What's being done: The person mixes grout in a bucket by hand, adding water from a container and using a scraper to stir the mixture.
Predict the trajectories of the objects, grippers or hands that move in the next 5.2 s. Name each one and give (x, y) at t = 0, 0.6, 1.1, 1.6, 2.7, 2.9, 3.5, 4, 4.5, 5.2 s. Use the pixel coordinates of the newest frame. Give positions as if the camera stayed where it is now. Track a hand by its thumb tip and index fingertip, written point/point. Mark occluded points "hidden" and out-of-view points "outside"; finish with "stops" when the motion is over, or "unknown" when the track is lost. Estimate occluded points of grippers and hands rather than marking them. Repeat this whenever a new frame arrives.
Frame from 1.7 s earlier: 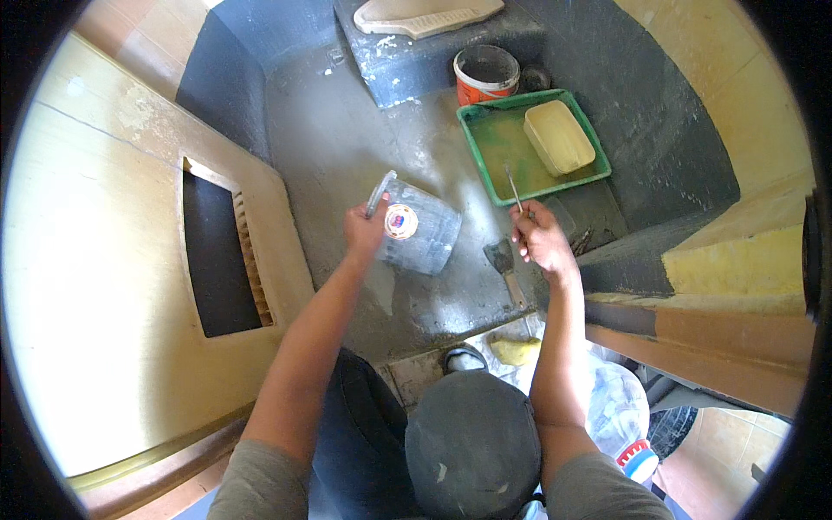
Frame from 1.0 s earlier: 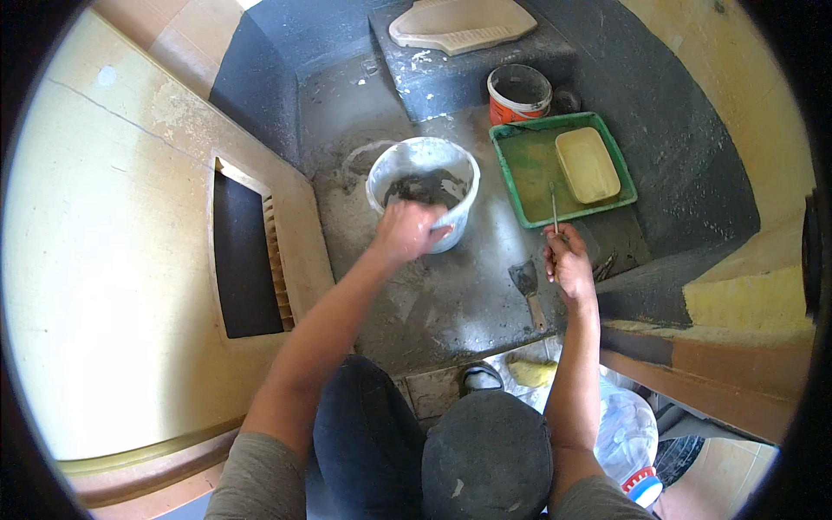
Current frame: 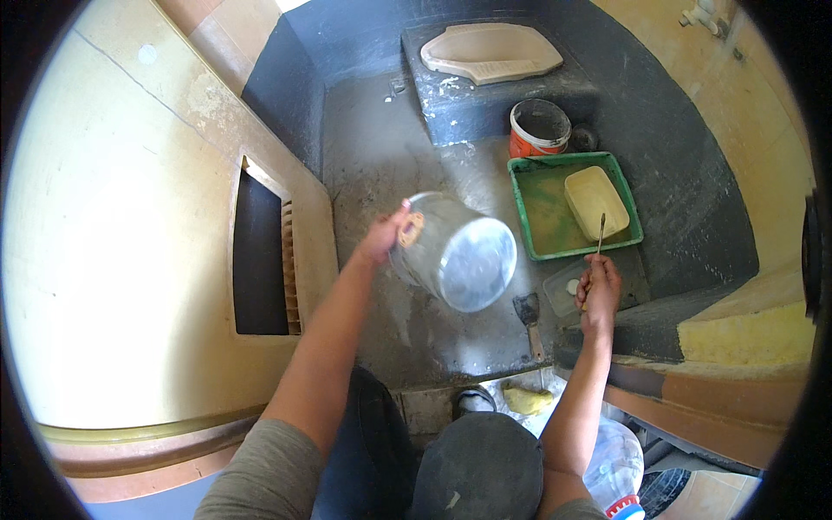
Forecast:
white plastic grout bucket: (452, 252) (454, 223) (470, 303) (474, 302) (473, 304) (464, 302) (431, 285) (454, 282) (438, 235) (475, 246)
thin metal stirring tool with amber handle: (599, 240) (586, 237) (513, 292) hidden hidden (481, 278) (464, 250) (444, 189) (457, 224) (472, 269)
left hand: (405, 203)/(416, 220) (464, 272)/(462, 262) (451, 349)/(460, 341) (440, 279)/(436, 269) (439, 282)/(433, 275) (431, 278)/(423, 271) (393, 255)/(391, 259) (391, 264)/(434, 262) (390, 227)/(431, 222) (450, 273)/(435, 250)
right hand: (596, 257)/(586, 261) (583, 253)/(574, 258) (525, 300)/(522, 291) (481, 317)/(480, 312) (479, 294)/(476, 290) (491, 292)/(493, 291) (457, 316)/(460, 268) (423, 248)/(442, 217) (389, 189)/(410, 162) (472, 300)/(482, 295)

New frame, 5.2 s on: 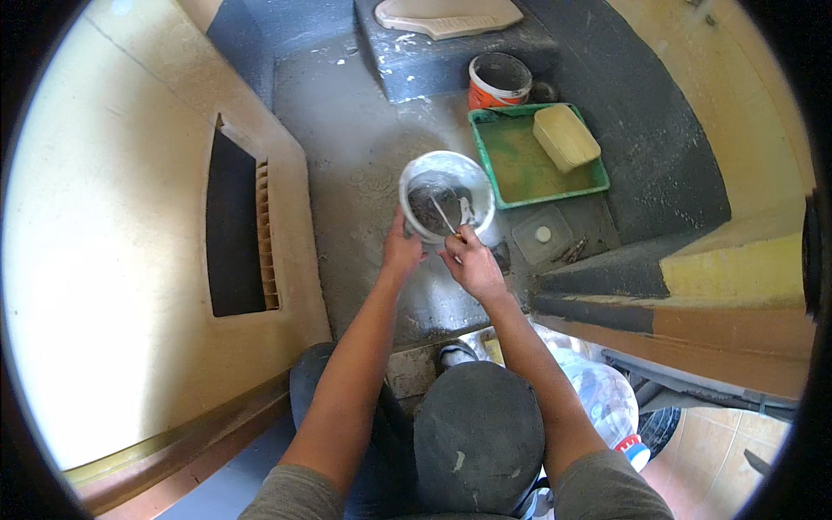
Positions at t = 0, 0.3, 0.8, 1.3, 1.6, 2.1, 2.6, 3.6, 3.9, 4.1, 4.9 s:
white plastic grout bucket: (446, 198) (441, 205) (454, 233) (456, 235) (466, 236) (472, 245) (479, 248) (491, 247) (494, 247) (503, 248) (493, 241)
thin metal stirring tool with amber handle: (446, 220) (514, 231) (487, 249) (470, 237) (460, 230) (475, 222) (473, 254) (489, 249) (493, 247) (494, 243) (498, 227)
left hand: (423, 226)/(406, 204) (422, 237)/(406, 223) (440, 269)/(419, 247) (438, 270)/(419, 245) (441, 270)/(421, 243) (449, 276)/(428, 248) (459, 282)/(445, 242) (466, 279)/(452, 238) (469, 282)/(456, 240) (479, 287)/(466, 243) (471, 275)/(451, 236)
right hand: (448, 251)/(459, 245) (495, 230)/(507, 220) (485, 256)/(482, 246) (454, 248)/(454, 242) (465, 245)/(465, 240) (477, 235)/(476, 236) (481, 268)/(484, 266) (500, 244)/(500, 251) (496, 261)/(497, 261) (491, 269)/(494, 268) (497, 239)/(499, 245)

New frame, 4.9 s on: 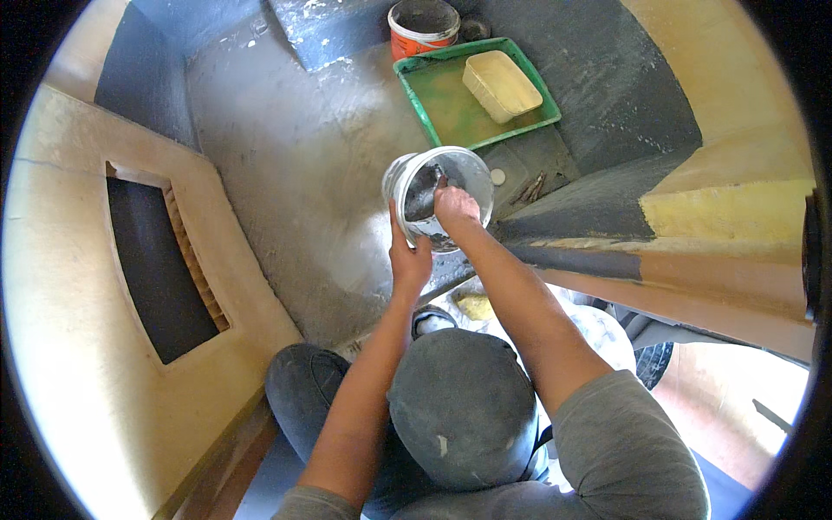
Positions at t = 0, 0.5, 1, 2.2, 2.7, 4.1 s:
white plastic grout bucket: (438, 196) (463, 200) (427, 198) (355, 186) (333, 173) (385, 194)
thin metal stirring tool with amber handle: (441, 178) (429, 195) (416, 213) (404, 234) (450, 184) (409, 181)
left hand: (421, 238)/(391, 201) (435, 246)/(411, 204) (406, 242)/(380, 203) (359, 240)/(361, 198) (324, 209)/(306, 196) (365, 379)/(361, 378)
right hand: (443, 192)/(446, 197) (435, 234)/(437, 226) (428, 222)/(423, 209) (409, 247)/(409, 240) (445, 198)/(443, 190) (450, 285)/(468, 269)

